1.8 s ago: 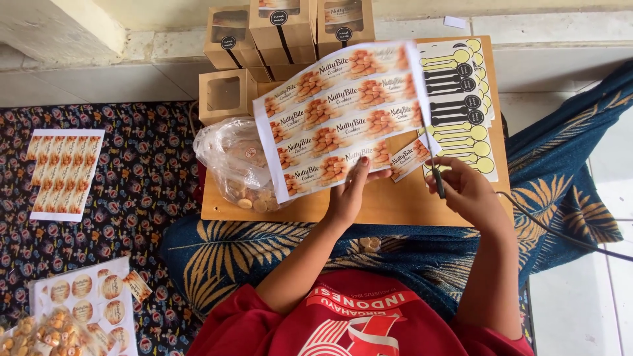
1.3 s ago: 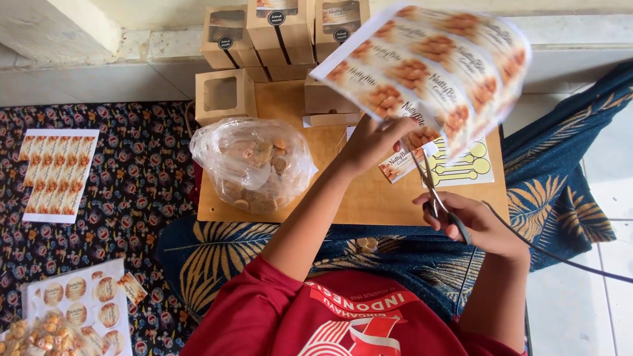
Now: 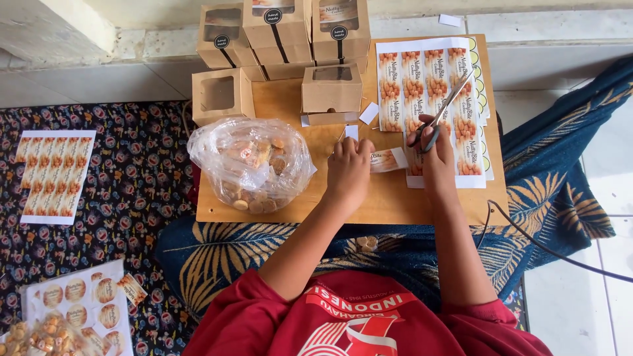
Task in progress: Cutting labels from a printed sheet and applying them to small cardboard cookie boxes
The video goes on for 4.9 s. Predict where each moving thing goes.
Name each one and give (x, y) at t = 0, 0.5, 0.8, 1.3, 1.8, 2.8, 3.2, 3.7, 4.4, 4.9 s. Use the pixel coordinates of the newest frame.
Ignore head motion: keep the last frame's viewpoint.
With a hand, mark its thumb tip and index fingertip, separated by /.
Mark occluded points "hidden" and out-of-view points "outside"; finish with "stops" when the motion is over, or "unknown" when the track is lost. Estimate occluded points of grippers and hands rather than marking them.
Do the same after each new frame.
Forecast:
black-handled scissors: (437, 120) (452, 117) (448, 141) (404, 168) (401, 161) stops
single cookie label: (386, 160) (382, 132) (372, 131) stops
left hand: (359, 163)/(365, 151) (373, 148)/(376, 139) (368, 140)/(371, 131) (368, 140)/(369, 123) stops
right hand: (433, 127)/(422, 119) (430, 130)/(436, 110) (448, 149)/(433, 143) (407, 177)/(393, 181) (400, 172)/(389, 172) stops

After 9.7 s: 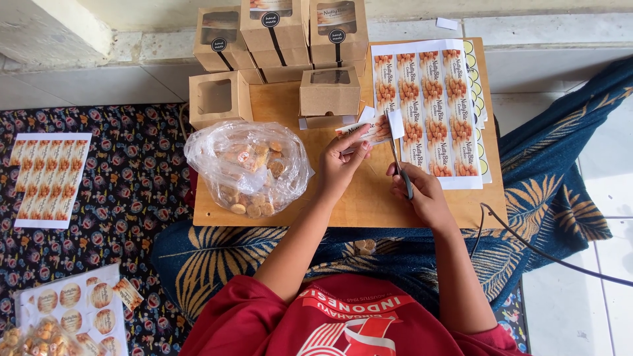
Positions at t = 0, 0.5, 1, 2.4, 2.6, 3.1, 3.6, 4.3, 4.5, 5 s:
left hand: (367, 145)/(364, 125) (367, 145)/(365, 125) (368, 146)/(367, 127) (369, 147)/(368, 129) (370, 148)/(369, 129) (369, 148)/(369, 129) (369, 147)/(369, 127) (367, 144)/(371, 131) (371, 145)/(370, 127) (368, 143)/(368, 139)

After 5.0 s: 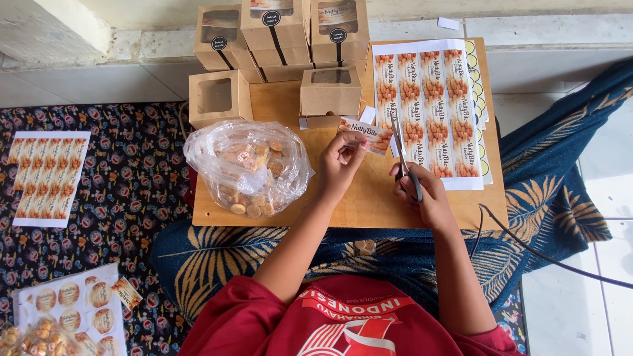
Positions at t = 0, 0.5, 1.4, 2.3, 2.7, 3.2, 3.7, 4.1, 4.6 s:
single cookie label: (365, 134) (363, 133) (367, 124) stops
left hand: (368, 143)/(368, 139) (364, 141)/(370, 138) (371, 143)/(369, 126) stops
right hand: (405, 178)/(391, 174) (399, 185)/(388, 180) (394, 189)/(384, 184) (397, 185)/(387, 184) stops

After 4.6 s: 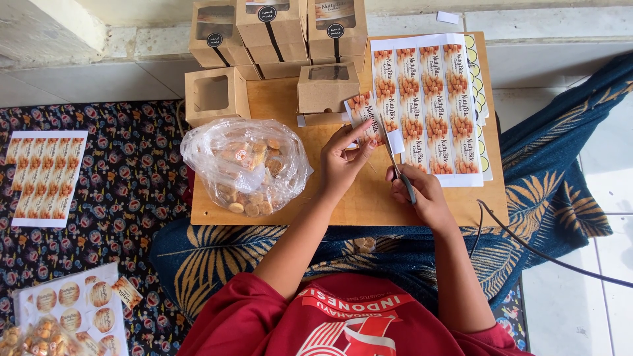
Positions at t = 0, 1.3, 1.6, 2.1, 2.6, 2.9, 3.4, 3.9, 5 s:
black-handled scissors: (395, 166) (396, 165) (401, 161) (410, 159) (400, 163) (399, 164) (393, 168) stops
single cookie label: (364, 120) (366, 123) (366, 128) (373, 136) (369, 137) (366, 136) (365, 130) (360, 123) (363, 125)
left hand: (374, 142)/(368, 120) (378, 145)/(372, 120) (369, 143)/(375, 125) (367, 138)/(370, 124) (365, 137)/(371, 134) (369, 142)/(372, 134) (369, 140)/(368, 117) (371, 145)/(356, 108) (374, 148)/(361, 111)
right hand: (396, 180)/(386, 181) (395, 177)/(386, 178) (402, 173)/(391, 172) (409, 171)/(398, 167) (399, 178)/(389, 172) (400, 183)/(388, 177) (394, 188)/(383, 182) stops

